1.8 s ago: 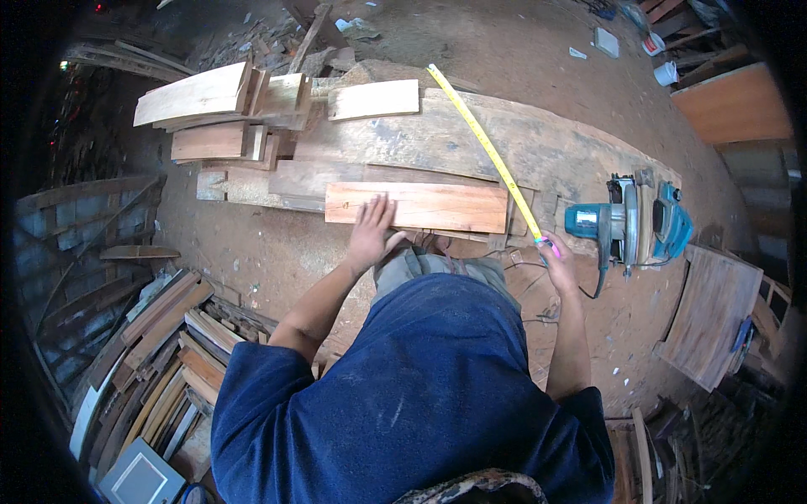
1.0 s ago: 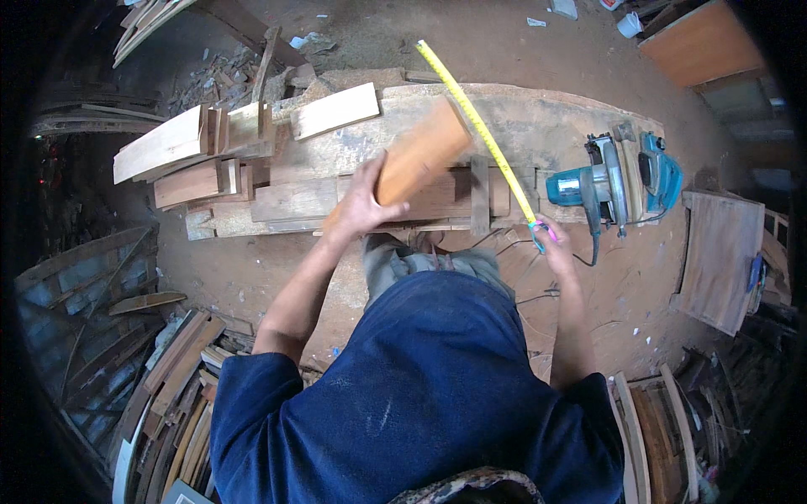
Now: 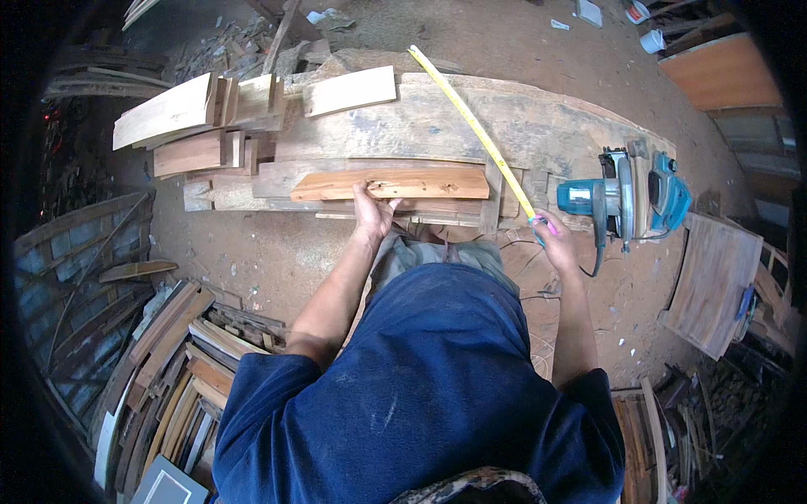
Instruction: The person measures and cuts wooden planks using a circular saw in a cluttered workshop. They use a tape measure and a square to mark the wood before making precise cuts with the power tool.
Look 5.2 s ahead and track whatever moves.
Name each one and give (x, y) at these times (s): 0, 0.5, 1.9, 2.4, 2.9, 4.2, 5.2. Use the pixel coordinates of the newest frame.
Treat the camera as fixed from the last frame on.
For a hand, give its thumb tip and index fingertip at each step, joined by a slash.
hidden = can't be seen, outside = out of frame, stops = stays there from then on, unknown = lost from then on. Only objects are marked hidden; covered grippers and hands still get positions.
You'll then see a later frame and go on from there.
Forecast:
pink and teal tape measure: (543, 227) (540, 228) (550, 184) (550, 170) (550, 155) stops
left hand: (362, 179)/(380, 172) (361, 176)/(381, 170) (370, 185)/(381, 186) (365, 205)/(377, 198) (363, 195)/(377, 188) (288, 167)/(292, 174) (291, 183)/(288, 179)
right hand: (534, 224)/(533, 214) (531, 223)/(531, 213) (539, 177)/(548, 175) (518, 142)/(535, 129) (470, 201)/(476, 187) (458, 185)/(463, 167) (463, 200)/(468, 183)

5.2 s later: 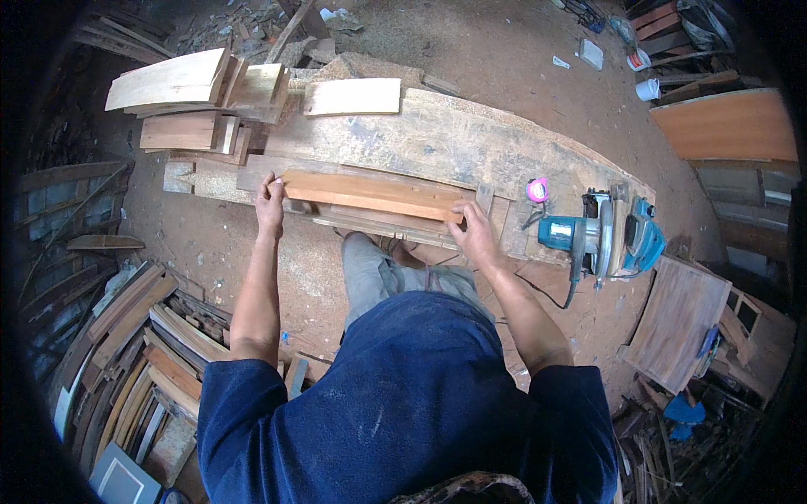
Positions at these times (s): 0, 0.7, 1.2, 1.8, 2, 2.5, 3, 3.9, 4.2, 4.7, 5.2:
reddish wooden plank: (371, 194) (381, 199) (420, 202) (387, 199) (372, 198) (357, 160) (352, 206) (386, 198) (421, 202) (427, 205) (430, 206)
left hand: (279, 181)/(275, 175) (310, 198)/(295, 187) (361, 209)/(327, 182) (358, 221)/(347, 166) (343, 221)/(345, 164) (346, 241)/(301, 206) (319, 228)/(322, 179) (340, 216)/(306, 168) (365, 220)/(332, 172) (374, 221)/(344, 176) (381, 223)/(350, 176)
right hand: (450, 223)/(457, 207) (464, 227)/(472, 214) (506, 213)/(507, 210) (495, 216)/(486, 216) (495, 215)/(488, 214) (369, 230)/(379, 210) (358, 195)/(364, 190) (486, 216)/(497, 214) (497, 218)/(507, 214) (506, 223)/(511, 215) (516, 225)/(519, 218)

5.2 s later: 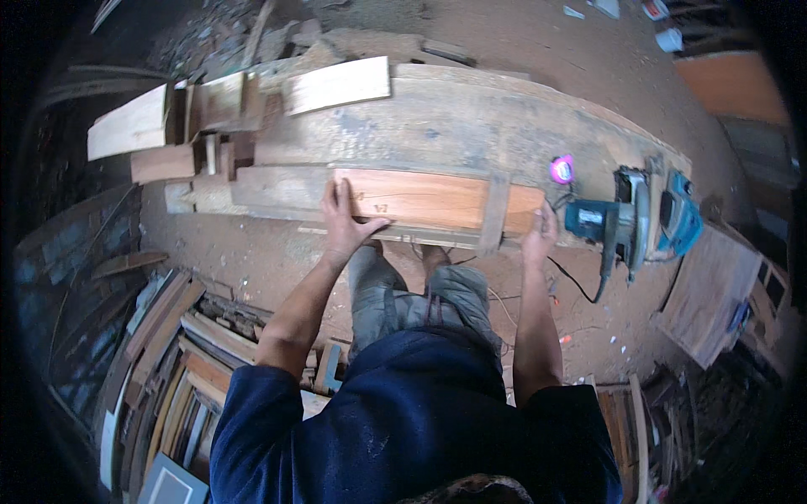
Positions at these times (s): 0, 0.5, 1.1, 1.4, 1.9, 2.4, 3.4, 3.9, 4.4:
pink and teal tape measure: (561, 169) (561, 169) (561, 169) (556, 162) (426, 100) (403, 70) stops
teal circular saw: (614, 222) (614, 222) (614, 222) (614, 222) (614, 222) (614, 222) (614, 222) (622, 231) (570, 293)
left hand: (386, 223)/(344, 179) (391, 223)/(348, 180) (418, 234)/(402, 173) (443, 229)/(455, 174) (441, 228)/(453, 176) (441, 226)/(453, 174) (451, 227)/(466, 174) (450, 223)/(463, 172) (470, 223)/(471, 170)
right hand: (538, 211)/(542, 201) (544, 211)/(545, 201) (551, 182)/(564, 171) (548, 168)/(568, 154) (455, 104)/(472, 88) (588, 169)/(574, 153) (592, 244)/(608, 235) (629, 249)/(635, 245) (586, 333)/(588, 318)

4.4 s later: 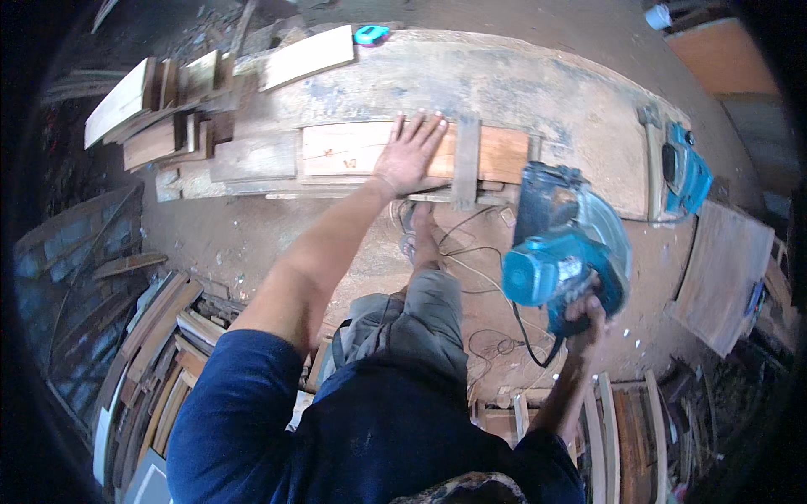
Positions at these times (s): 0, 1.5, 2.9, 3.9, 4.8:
teal circular saw: (567, 252) (525, 237) (532, 195) (538, 170) (611, 142)
right hand: (590, 298)/(591, 281) (550, 271)/(554, 259) (566, 225)/(566, 215) (578, 193)/(571, 182) (652, 165)/(644, 152)

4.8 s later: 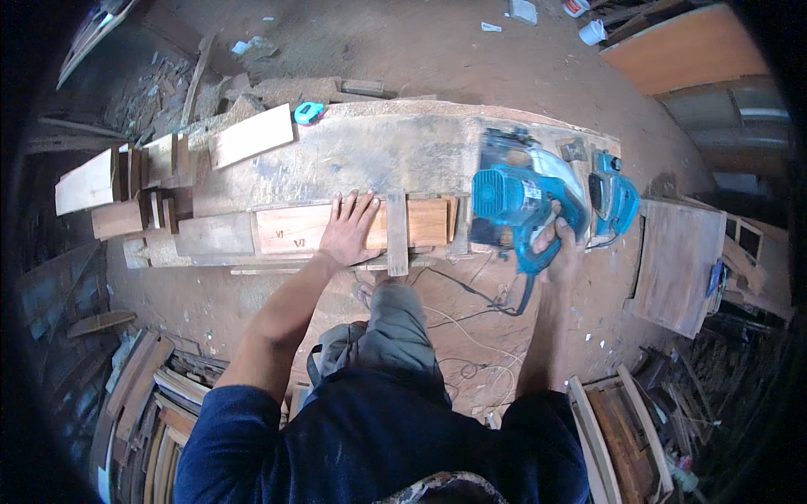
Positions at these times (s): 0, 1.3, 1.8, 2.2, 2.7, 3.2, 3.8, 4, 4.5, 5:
reddish wooden plank: (353, 226) (353, 226) (353, 226) (353, 226) (340, 232) (268, 239) (233, 172) (230, 169) (236, 168) (219, 195)
teal circular saw: (527, 195) (545, 191) stops
short pale wooden board: (252, 135) (252, 135) (238, 163) (225, 170) stops
small reddish wood offcut: (453, 219) (455, 187) (553, 262) hidden hidden hidden hidden hidden hidden hidden
left hand: (381, 252)/(373, 200) (282, 186)/(270, 171) (267, 177)/(262, 139) (282, 194)/(271, 181) (281, 236)/(250, 215) (262, 261)/(257, 217) (213, 206)/(234, 186) (222, 192)/(237, 176) (230, 195)/(240, 181) (130, 204)/(167, 181)
right hand: (560, 219)/(555, 205) (459, 184)/(464, 182) (571, 258)/(560, 249) (448, 239)/(454, 231) (445, 211)/(450, 218) (406, 215)/(412, 212) (237, 240)/(251, 216) (246, 218)/(259, 195) (262, 221)/(274, 197) (301, 230)/(296, 196)

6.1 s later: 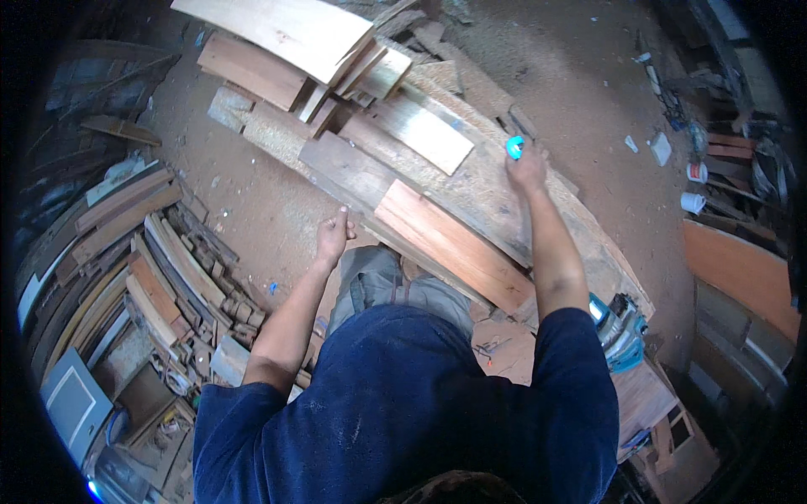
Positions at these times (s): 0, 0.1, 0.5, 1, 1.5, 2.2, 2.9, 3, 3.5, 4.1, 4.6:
pink and teal tape measure: (516, 147) (510, 145) (474, 183) (459, 236) (515, 292) (535, 307) (516, 288) (514, 288) (523, 295) (535, 296) (539, 301)
left hand: (342, 209)/(352, 226) (332, 219)/(342, 232) (413, 214)/(424, 215) (403, 200)/(407, 198) (378, 188)/(377, 185) (503, 279)/(501, 271) (498, 271)/(497, 266) (499, 271)/(497, 267) (501, 270)/(499, 266) (520, 270)/(518, 263) (459, 306)/(456, 289)
right hand: (510, 154)/(526, 140) (504, 150)/(518, 135) (481, 184)/(485, 167) (447, 238)/(461, 228) (501, 292)/(510, 284) (518, 306)/(535, 288) (562, 347)/(571, 338) (571, 353)/(587, 352) (585, 327)/(602, 316) (531, 292)/(537, 276) (535, 297)/(544, 277)

